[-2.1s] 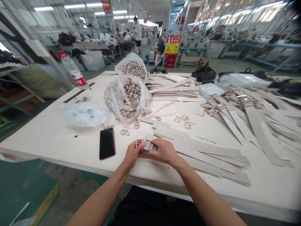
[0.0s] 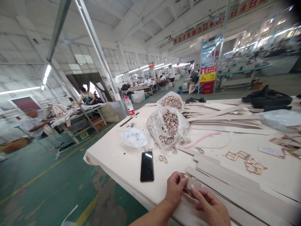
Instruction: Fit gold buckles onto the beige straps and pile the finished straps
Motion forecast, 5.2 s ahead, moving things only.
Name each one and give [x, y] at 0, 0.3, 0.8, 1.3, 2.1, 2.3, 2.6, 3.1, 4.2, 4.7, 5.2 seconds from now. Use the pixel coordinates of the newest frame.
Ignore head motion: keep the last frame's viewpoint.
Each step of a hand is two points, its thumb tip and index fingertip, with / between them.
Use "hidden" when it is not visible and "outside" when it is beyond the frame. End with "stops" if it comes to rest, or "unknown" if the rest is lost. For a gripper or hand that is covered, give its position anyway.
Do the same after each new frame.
beige strap with gold buckle: [226, 210] [229, 212] outside outside outside outside outside hidden hidden hidden outside
left hand: [186, 178]/[184, 182] [189, 179]/[185, 180] [197, 181]/[192, 179] [195, 183]/[192, 182] [200, 185]/[195, 184] [205, 188]/[198, 185] [219, 199]/[210, 195] outside outside unknown
right hand: [192, 187]/[191, 188] [192, 190]/[193, 189] [208, 189]/[205, 189] [209, 189]/[206, 187] [217, 194]/[211, 185] [211, 194]/[208, 190] outside/[233, 202] outside outside outside outside

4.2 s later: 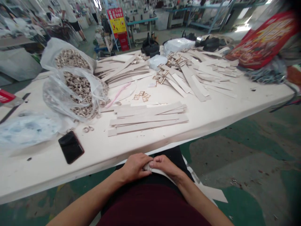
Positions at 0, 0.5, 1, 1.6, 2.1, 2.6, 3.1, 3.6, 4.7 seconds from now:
beige strap with gold buckle: [187, 182] [170, 155] [178, 75] [166, 84] hidden hidden hidden hidden hidden
beige strap: [150, 112] [150, 112] [150, 112] [146, 113] [147, 143] [144, 148] [143, 137] [148, 135] [161, 140]
small beige keeper loop: hidden hidden hidden hidden hidden hidden hidden [91, 119] [128, 130]
right hand: [150, 168]/[152, 172] [166, 150]/[168, 152] [154, 87]/[153, 85] [151, 115]/[152, 115] [145, 141]/[150, 147] [138, 143]/[139, 149] [137, 138]/[137, 138] [139, 134]/[139, 134] [136, 135]/[134, 132]

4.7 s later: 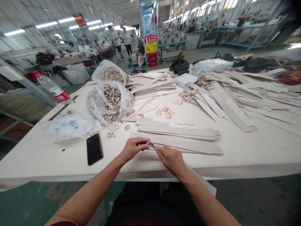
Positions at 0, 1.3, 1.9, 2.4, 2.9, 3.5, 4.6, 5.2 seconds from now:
beige strap: [187, 168] [159, 157] [156, 155] [164, 161] [186, 177] [175, 167] [185, 152] [177, 156]
gold buckle: hidden hidden hidden hidden hidden hidden [159, 111] [164, 148]
small beige keeper loop: [150, 144] hidden hidden [153, 150] [152, 145] [156, 145] hidden hidden
left hand: [148, 146]/[149, 140] [151, 148]/[154, 144] [151, 152]/[154, 144] [150, 148]/[149, 140] [150, 145]/[149, 136] [154, 143]/[152, 135] [158, 111]/[158, 111] [166, 144]/[169, 144]

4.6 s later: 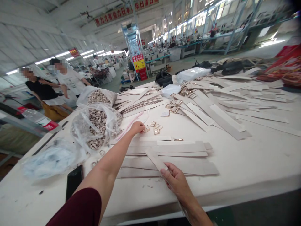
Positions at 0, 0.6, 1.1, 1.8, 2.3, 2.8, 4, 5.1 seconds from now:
beige strap: [172, 185] [160, 194] [153, 192] outside outside outside outside [128, 174]
gold buckle: [146, 129] [145, 185] [144, 184] [128, 200] [143, 204] [143, 203] [125, 208] [106, 181]
left hand: [145, 130]/[146, 129] [148, 179]/[151, 177] [141, 180]/[145, 180] [130, 197]/[137, 193] [137, 197]/[144, 188] [136, 196]/[141, 198] [130, 215]/[128, 207] [113, 178]/[112, 179]
right hand: [161, 169]/[159, 166] [148, 183]/[149, 174] [146, 187]/[150, 177] [145, 217]/[145, 213] [142, 202]/[147, 210] [144, 196]/[153, 208] [135, 221]/[146, 216] [112, 155]/[114, 155]

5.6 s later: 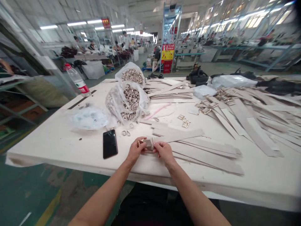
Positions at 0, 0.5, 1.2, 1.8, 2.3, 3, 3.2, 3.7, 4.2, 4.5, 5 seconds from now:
beige strap: [176, 137] [174, 136] [175, 137] [176, 136] [179, 139] [184, 145] [185, 141] [192, 153] [190, 148] [190, 148] [180, 140]
gold buckle: [142, 144] [142, 146] [144, 148] [145, 150] [144, 153] [147, 155] [148, 152] [150, 157] [150, 155] stops
left hand: [146, 143]/[145, 138] [148, 146]/[147, 143] [149, 148]/[149, 147] [149, 144]/[150, 142] [150, 147]/[152, 147] [155, 151]/[155, 152] [154, 147]/[155, 148] [157, 152]/[157, 153] [156, 149]/[156, 150] stops
right hand: [153, 142]/[153, 148] [154, 144]/[152, 144] [151, 144]/[153, 146] [153, 143]/[155, 145] [154, 144]/[155, 147] [154, 145]/[156, 147] [159, 144]/[157, 143] [161, 148]/[164, 150] [160, 148]/[161, 151] [161, 150]/[160, 153] [161, 152]/[158, 149]

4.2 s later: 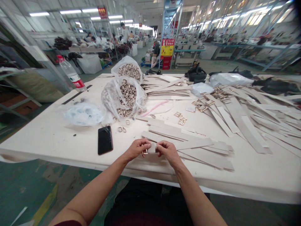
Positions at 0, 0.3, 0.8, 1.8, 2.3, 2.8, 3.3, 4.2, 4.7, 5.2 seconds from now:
beige strap: [184, 145] [184, 145] [175, 137] [186, 146] [190, 145] [195, 143] [189, 172] outside outside outside
gold buckle: [145, 152] [145, 152] [145, 150] [150, 153] [151, 151] [153, 148] [164, 160] [157, 186] [160, 186] [162, 184]
small beige keeper loop: hidden hidden hidden hidden hidden hidden [191, 171] [169, 196] [168, 195] [171, 191]
left hand: [151, 146]/[151, 147] [150, 146]/[151, 147] [150, 146]/[151, 147] [155, 147]/[155, 147] [157, 146]/[157, 147] [160, 147]/[156, 145] [169, 165]/[166, 157] [165, 190]/[163, 185] [167, 190]/[165, 189] [170, 186]/[166, 184]
right hand: [156, 145]/[156, 148] [156, 147]/[155, 150] [156, 149]/[154, 146] [156, 154]/[160, 158] unknown

